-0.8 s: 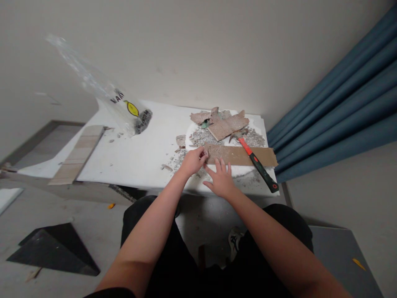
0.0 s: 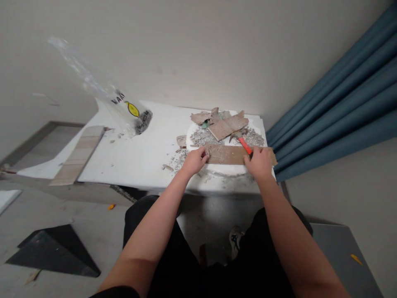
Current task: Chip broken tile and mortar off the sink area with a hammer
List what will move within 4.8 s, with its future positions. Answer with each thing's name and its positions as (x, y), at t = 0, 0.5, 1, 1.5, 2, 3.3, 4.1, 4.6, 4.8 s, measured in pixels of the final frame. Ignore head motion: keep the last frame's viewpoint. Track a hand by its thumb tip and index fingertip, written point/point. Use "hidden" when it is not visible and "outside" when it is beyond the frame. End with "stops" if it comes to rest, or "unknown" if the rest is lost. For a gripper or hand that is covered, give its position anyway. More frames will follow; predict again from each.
claw hammer with red and black handle: (251, 154) (252, 155) (249, 159) (233, 177) (235, 178) (247, 170) (245, 170) stops
left hand: (207, 157)/(207, 158) (207, 157)/(207, 157) (207, 156)/(207, 156) (208, 159)/(207, 148) (208, 160)/(206, 151) (188, 172)/(186, 169) (189, 170)/(187, 168) (189, 164)/(187, 161) (189, 156)/(190, 150)
right hand: (245, 155)/(251, 150) (253, 161)/(255, 161) (251, 167)/(248, 161) (239, 185)/(231, 178) (238, 187)/(231, 177) (249, 177)/(243, 177) (246, 179)/(243, 172) stops

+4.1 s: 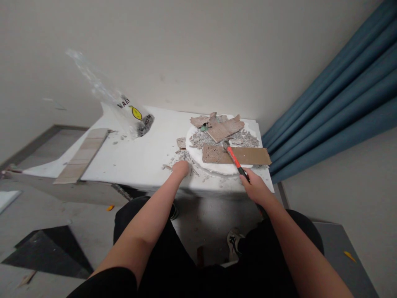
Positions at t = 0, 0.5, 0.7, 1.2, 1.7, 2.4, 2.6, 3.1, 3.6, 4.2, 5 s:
claw hammer with red and black handle: (239, 167) (239, 168) (238, 167) (236, 169) (240, 168) (241, 167) (240, 167) (229, 173) (230, 170) (228, 172) (227, 173)
left hand: (188, 170)/(186, 168) (188, 164)/(186, 161) (188, 156)/(189, 151) (205, 153)/(206, 150) (207, 154)/(204, 154) (209, 158)/(206, 158) (209, 158)/(206, 158) (209, 159)/(207, 149) (210, 160)/(206, 151) stops
right hand: (241, 177)/(238, 170) (241, 177)/(239, 171) (240, 177)/(238, 171) (238, 178)/(236, 171) (239, 174)/(235, 173) (241, 173)/(237, 171) (240, 173)/(237, 172) (232, 181)/(226, 178) (231, 180)/(225, 173) (230, 182)/(225, 172) (228, 183)/(224, 174)

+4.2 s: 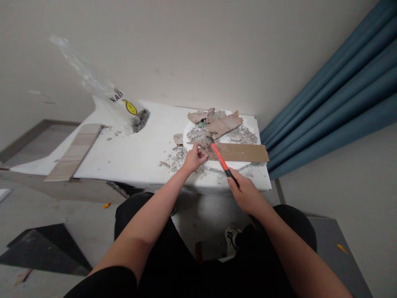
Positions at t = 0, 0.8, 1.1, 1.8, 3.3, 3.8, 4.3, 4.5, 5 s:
claw hammer with red and black handle: (226, 170) (225, 170) (225, 171) (225, 172) (244, 166) stops
left hand: (207, 157)/(203, 149) (207, 157)/(204, 150) (207, 157)/(204, 150) (207, 158)/(204, 149) (189, 170)/(188, 170) (191, 168)/(189, 167) (189, 162)/(187, 160) (185, 156)/(184, 152) (197, 149)/(196, 149)
right hand: (228, 179)/(224, 170) (226, 181)/(222, 171) (227, 181)/(222, 173) (226, 182)/(221, 172) (244, 172)/(239, 171) (243, 172)/(239, 170) stops

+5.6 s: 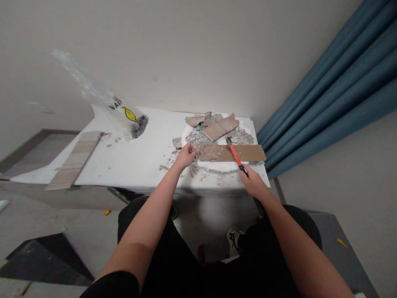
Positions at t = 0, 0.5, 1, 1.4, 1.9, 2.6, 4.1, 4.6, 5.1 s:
claw hammer with red and black handle: (240, 165) (240, 165) (240, 166) (240, 166) (239, 163) (227, 168) (223, 173) (222, 177) (226, 173)
left hand: (198, 152)/(198, 151) (205, 155)/(205, 152) (206, 155)/(205, 155) (206, 155)/(205, 156) (207, 156)/(206, 147) (207, 158)/(205, 146) (190, 151)/(191, 146) (184, 165)/(183, 163) (186, 171)/(185, 169)
right hand: (241, 172)/(237, 167) (241, 172)/(237, 167) (241, 173)/(237, 166) (240, 173)/(236, 167) (239, 171)/(233, 167) (230, 179)/(222, 173) (224, 183)/(221, 171) (223, 185)/(220, 174) (228, 181)/(221, 173)

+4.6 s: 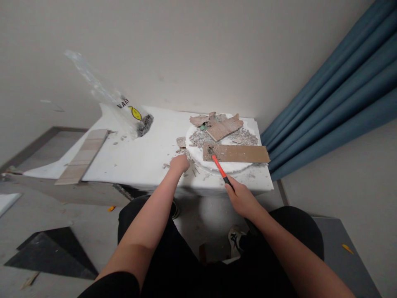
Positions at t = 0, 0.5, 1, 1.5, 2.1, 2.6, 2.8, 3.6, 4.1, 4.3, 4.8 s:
claw hammer with red and black handle: (225, 177) (230, 173) (248, 165) (249, 166) (248, 166) (248, 166) (248, 166) (231, 171) (231, 175) stops
left hand: (188, 164)/(187, 162) (189, 170)/(189, 168) (198, 151)/(198, 146) (206, 149)/(208, 145) (212, 152)/(209, 154) (214, 155)/(212, 157) (214, 154)/(212, 157) (215, 157)/(213, 160) (213, 159)/(212, 158) (203, 153)/(206, 148) (193, 160)/(191, 157)
right hand: (227, 184)/(223, 174) (231, 181)/(225, 172) (249, 171)/(245, 165) (249, 173)/(245, 166) (250, 173)/(244, 168) (249, 173)/(244, 167) (249, 173)/(244, 167) (234, 181)/(228, 170) (233, 184)/(227, 172) stops

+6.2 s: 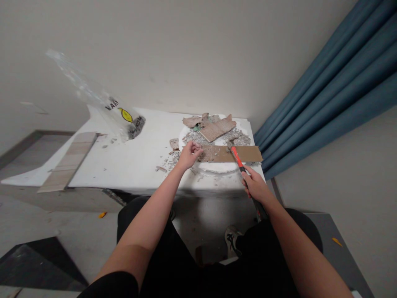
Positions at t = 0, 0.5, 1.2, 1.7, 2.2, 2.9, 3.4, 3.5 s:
claw hammer with red and black handle: (241, 167) (241, 167) (240, 167) (240, 167) (240, 167) (231, 169) (224, 173) (225, 173)
left hand: (202, 151)/(200, 148) (207, 152)/(207, 152) (209, 157)/(209, 157) (207, 157)/(207, 157) (206, 157)/(206, 157) (206, 158)/(205, 147) stops
right hand: (242, 173)/(238, 165) (242, 173)/(238, 165) (240, 174)/(238, 166) (240, 174)/(237, 166) (240, 174)/(237, 165) (233, 178)/(228, 167) (226, 182)/(221, 169) (227, 181)/(221, 169)

